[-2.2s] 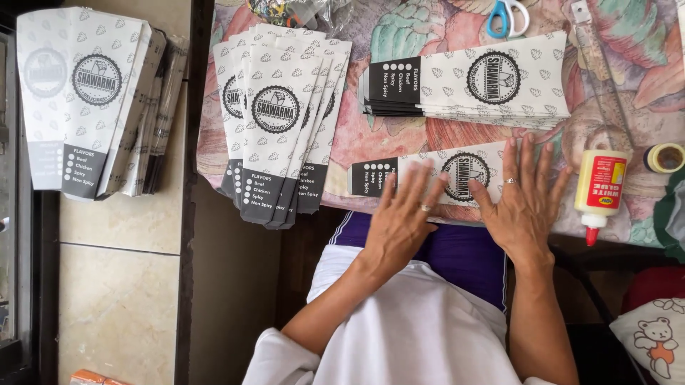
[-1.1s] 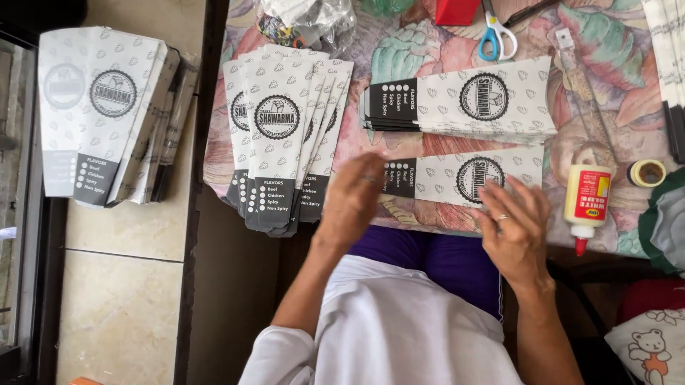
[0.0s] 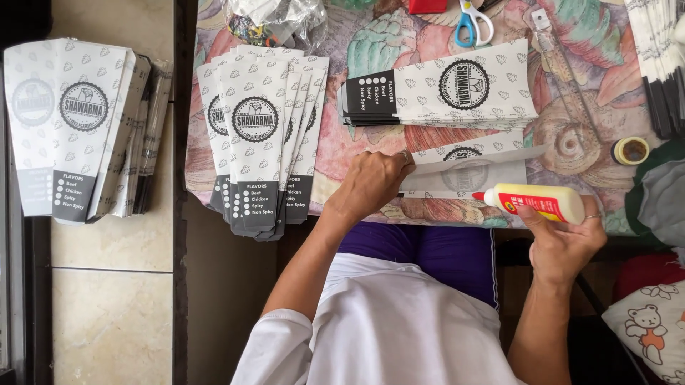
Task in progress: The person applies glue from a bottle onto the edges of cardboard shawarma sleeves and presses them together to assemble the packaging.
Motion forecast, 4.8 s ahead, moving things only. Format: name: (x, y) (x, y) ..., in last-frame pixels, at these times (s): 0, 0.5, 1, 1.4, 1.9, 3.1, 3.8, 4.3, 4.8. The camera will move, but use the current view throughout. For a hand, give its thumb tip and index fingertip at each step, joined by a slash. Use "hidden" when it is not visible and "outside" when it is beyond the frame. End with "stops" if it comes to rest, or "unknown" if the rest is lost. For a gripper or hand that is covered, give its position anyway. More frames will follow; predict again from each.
white glue bottle with red tip: (533, 202) (589, 208) (471, 201) (405, 190) (441, 218) (544, 224) (597, 187) stops
printed shawarma sleeve: (445, 170) (446, 169) (447, 164) (448, 162) (440, 171) (442, 170) (439, 89) stops
printed shawarma sleeve: (255, 140) (255, 140) (255, 140) (255, 140) (255, 140) (255, 140) (324, 141) (450, 151) (444, 175)
left hand: (410, 163)/(397, 169) (410, 162)/(400, 163) (407, 159)/(399, 160) (411, 156)/(397, 159) (415, 183)/(424, 165) (404, 224)/(409, 181) (293, 178)/(267, 162) (322, 164)/(314, 151) (412, 197)/(417, 187)
right hand: (522, 205)/(556, 203) (580, 206)/(617, 209) (460, 209)/(489, 200) (396, 199)/(418, 183) (454, 215)/(446, 187) (563, 220)/(557, 193) (522, 123)/(525, 104) (483, 167)/(476, 165) (586, 204)/(643, 174)

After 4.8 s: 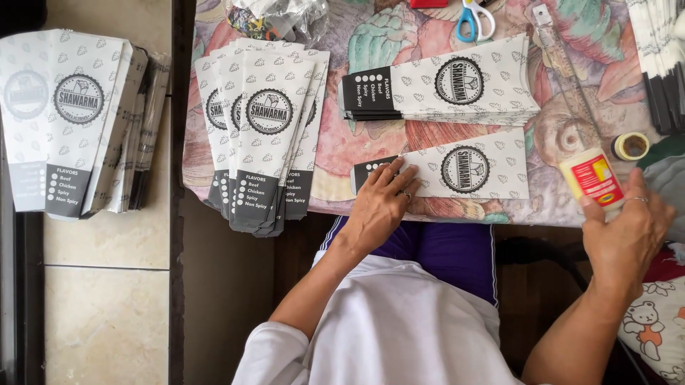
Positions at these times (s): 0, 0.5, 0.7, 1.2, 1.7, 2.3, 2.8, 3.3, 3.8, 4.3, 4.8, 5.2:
white glue bottle with red tip: (594, 184) (594, 218) (538, 207) (593, 213) (482, 202) (459, 198) (456, 224) (542, 220) (521, 220) (523, 218) (554, 171) (582, 165)
printed shawarma sleeve: (443, 172) (445, 171) (445, 169) (446, 168) (447, 164) (446, 164) (444, 170) (443, 169) (444, 170) (437, 188) (436, 190) (407, 187)
left hand: (411, 193)/(416, 184) (412, 171)/(407, 177) (411, 167)/(402, 167) (411, 165)/(400, 169) (410, 161)/(404, 162) (411, 160)/(407, 161) (420, 188)/(423, 179) (418, 189)/(425, 179) (379, 215)/(344, 166) (424, 235)/(419, 184) (409, 223)/(418, 184) (370, 197)/(369, 184)
right hand: (585, 201)/(642, 171) (581, 220)/(607, 228) (531, 210)/(548, 214) (586, 211)/(609, 221) (474, 206)/(502, 197) (460, 213)/(483, 197) (465, 228)/(453, 194) (561, 222)/(558, 188) (536, 216)/(528, 188) (546, 215)/(531, 182) (579, 161)/(561, 136) (595, 158)/(623, 134)

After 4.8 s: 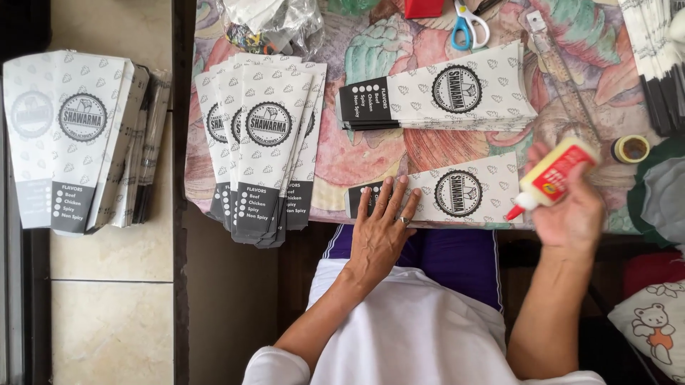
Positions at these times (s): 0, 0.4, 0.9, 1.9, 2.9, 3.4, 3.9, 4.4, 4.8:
white glue bottle with red tip: (554, 175) (584, 169) (585, 173) (633, 199) (597, 204) (514, 204) (412, 204) (585, 184) (581, 187)
printed shawarma sleeve: (437, 196) (407, 195) (439, 97) (444, 94) stops
printed shawarma sleeve: (265, 144) (265, 144) (258, 146) (440, 175) (444, 173) (444, 171) (441, 172) stops
left hand: (411, 229)/(419, 190) (371, 205)/(370, 192) (246, 161)/(212, 151) (412, 202)/(413, 182) (404, 176)/(396, 178) (401, 174)/(394, 177) (401, 173)/(397, 172) (407, 201)/(409, 193) (408, 200)/(409, 199)
right hand: (580, 166)/(561, 141) (597, 162)/(624, 137) (473, 116)/(469, 111) (619, 201)/(660, 184) (587, 204)/(622, 203) (512, 206)/(535, 202) (410, 213)/(428, 201) (601, 173)/(600, 175) (517, 187)/(514, 188)

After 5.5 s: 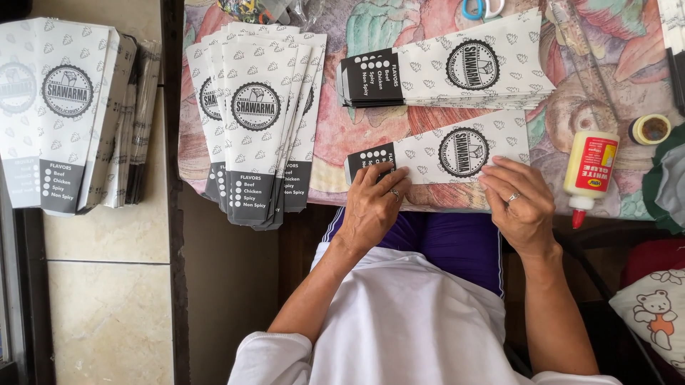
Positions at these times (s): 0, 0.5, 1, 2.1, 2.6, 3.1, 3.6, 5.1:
white glue bottle with red tip: (591, 169) (591, 169) (591, 169) (591, 169) (591, 169) (591, 169) (622, 180) (456, 189)
printed shawarma sleeve: (441, 156) (442, 154) (445, 155) (439, 159) (448, 66) (441, 66) stops
printed shawarma sleeve: (254, 127) (254, 127) (254, 127) (254, 127) (292, 128) (444, 158) (442, 160) (448, 148)
left hand: (405, 183)/(409, 181) (408, 196)/(410, 180) (438, 171)/(455, 136) (432, 200)/(437, 178) (260, 148)/(233, 132) (373, 167)/(377, 154) (415, 188)/(416, 168) (403, 145)/(400, 146)
right hand: (487, 174)/(480, 175) (426, 170)/(425, 134) (461, 177)/(482, 114) (552, 166)/(545, 113) (467, 103)/(476, 65) (473, 183)/(483, 165) (602, 179)/(630, 176) (448, 199)/(472, 186)

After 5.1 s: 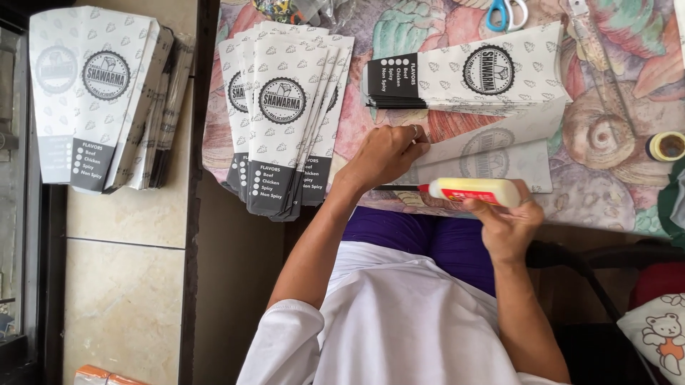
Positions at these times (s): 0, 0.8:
white glue bottle with red tip: (474, 192) (620, 175)
left hand: (423, 147)/(421, 148) (432, 186)/(429, 177)
right hand: (464, 202)/(490, 192) (631, 160)/(630, 165)

